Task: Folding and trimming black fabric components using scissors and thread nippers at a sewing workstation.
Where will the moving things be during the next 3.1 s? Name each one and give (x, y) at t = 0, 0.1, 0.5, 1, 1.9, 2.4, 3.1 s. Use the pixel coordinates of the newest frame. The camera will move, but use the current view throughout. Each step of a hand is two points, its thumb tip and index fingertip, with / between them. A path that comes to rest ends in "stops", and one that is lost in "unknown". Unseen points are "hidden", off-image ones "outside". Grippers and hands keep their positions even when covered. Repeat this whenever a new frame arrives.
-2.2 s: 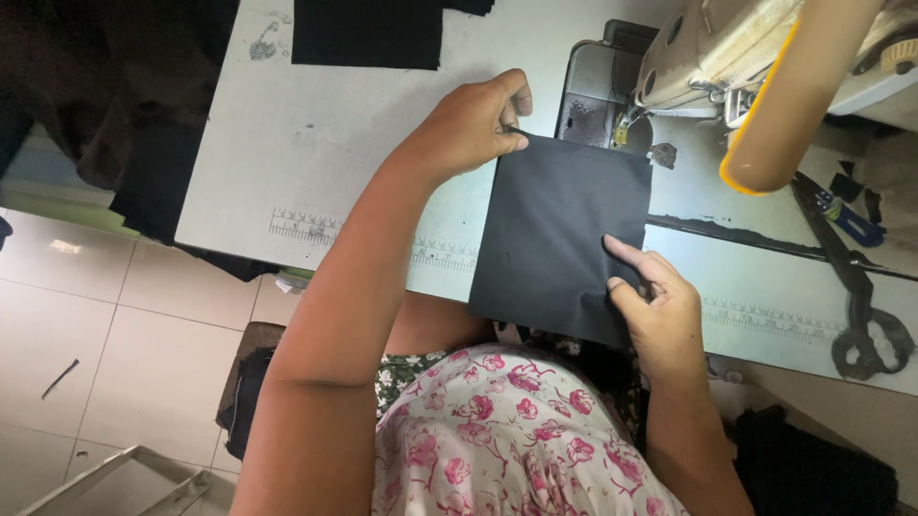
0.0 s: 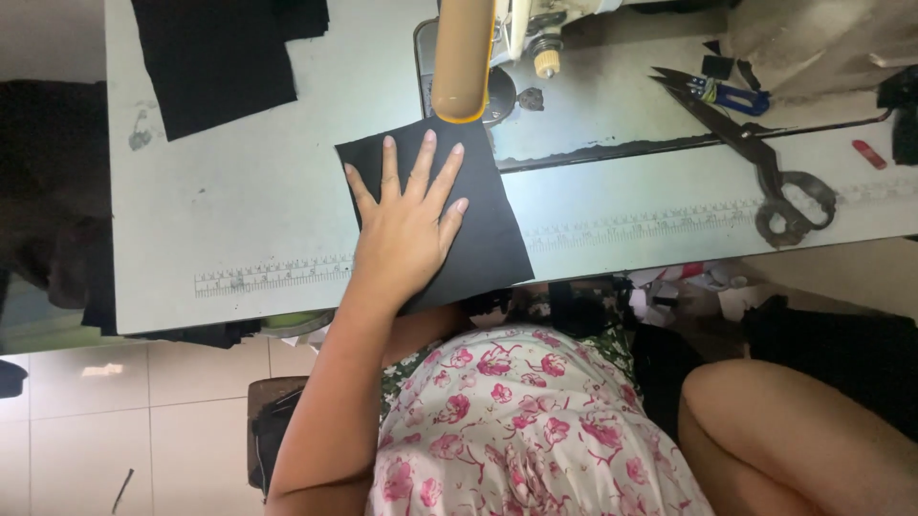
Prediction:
black rectangular fabric piece: (435, 215) (435, 216) (426, 223) (440, 235) (440, 233) (430, 238) (421, 213)
small red tailor's chalk: (869, 153) (869, 153) (869, 153) (869, 153) (869, 153) (869, 153) (629, 198)
left hand: (463, 204)/(460, 151) (463, 206)/(458, 154) (425, 339)/(403, 257) (382, 261)/(352, 225) (394, 251)/(366, 234) (425, 288)/(474, 238) (481, 223)/(480, 173)

